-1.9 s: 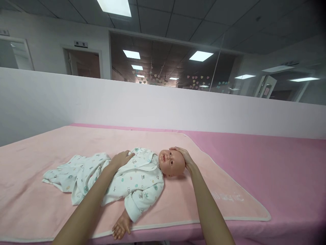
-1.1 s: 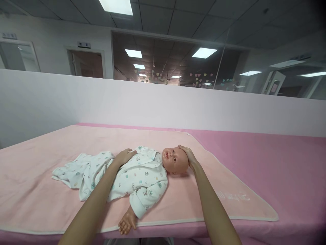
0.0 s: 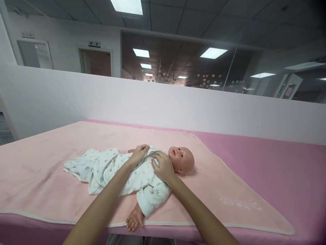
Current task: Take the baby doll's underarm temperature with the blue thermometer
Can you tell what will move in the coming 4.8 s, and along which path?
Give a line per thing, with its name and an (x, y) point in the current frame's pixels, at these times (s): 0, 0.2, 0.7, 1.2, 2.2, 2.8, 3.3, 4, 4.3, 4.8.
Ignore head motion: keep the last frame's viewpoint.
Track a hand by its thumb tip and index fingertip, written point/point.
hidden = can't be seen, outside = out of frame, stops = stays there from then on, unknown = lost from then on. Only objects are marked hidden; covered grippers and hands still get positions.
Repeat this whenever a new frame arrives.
blue-tipped glass thermometer: hidden hidden hidden (167, 146) (155, 148) stops
left hand: (150, 146)/(150, 152) (152, 146)/(153, 151) (152, 146)/(155, 150) (157, 152)/(160, 151) (150, 145)/(151, 142) (150, 147)/(149, 141) (150, 150)/(149, 143) (149, 148)/(150, 142) (149, 147)/(148, 139) (149, 148)/(148, 139)
right hand: (154, 159)/(151, 159) (156, 156)/(153, 154) (160, 153)/(155, 150) (181, 145)/(186, 141) (166, 151)/(167, 148) stops

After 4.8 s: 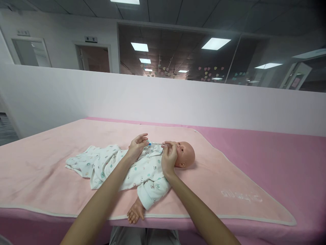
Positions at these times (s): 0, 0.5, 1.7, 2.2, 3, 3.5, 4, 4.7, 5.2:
blue-tipped glass thermometer: (156, 144) (162, 143) hidden hidden (197, 183) stops
right hand: (167, 146)/(166, 143) (175, 144)/(174, 141) unknown

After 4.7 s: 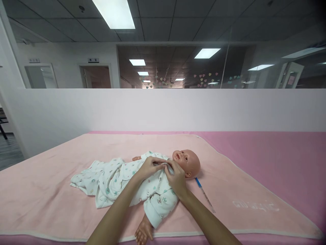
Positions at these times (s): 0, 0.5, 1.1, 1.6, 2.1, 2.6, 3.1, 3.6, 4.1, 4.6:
left hand: (166, 166)/(170, 162) (164, 165)/(168, 161) (163, 166)/(169, 161) (163, 166)/(169, 160) (162, 166)/(168, 157) (164, 165)/(166, 155) (163, 165)/(166, 155) (162, 165)/(166, 162) (164, 169)/(166, 163) (148, 174)/(150, 169)
right hand: (167, 166)/(165, 163) (168, 167)/(165, 160) (168, 166)/(167, 157) (168, 166)/(167, 158) (168, 166)/(165, 159) (170, 164)/(167, 160) (169, 164)/(166, 162) (169, 165)/(166, 162) (170, 166)/(164, 166) (155, 169)/(153, 170)

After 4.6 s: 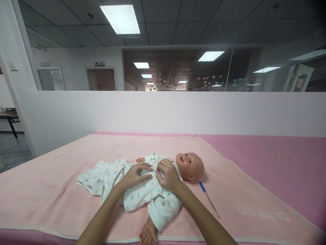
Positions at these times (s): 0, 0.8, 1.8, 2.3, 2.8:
left hand: (152, 176)/(154, 171) (155, 176)/(157, 173) (153, 173)/(156, 173) (150, 166)/(149, 163) (145, 179)/(145, 178)
right hand: (159, 171)/(157, 173) (160, 173)/(159, 174) (158, 172)/(157, 173) (158, 171)/(153, 169) (146, 177)/(145, 178)

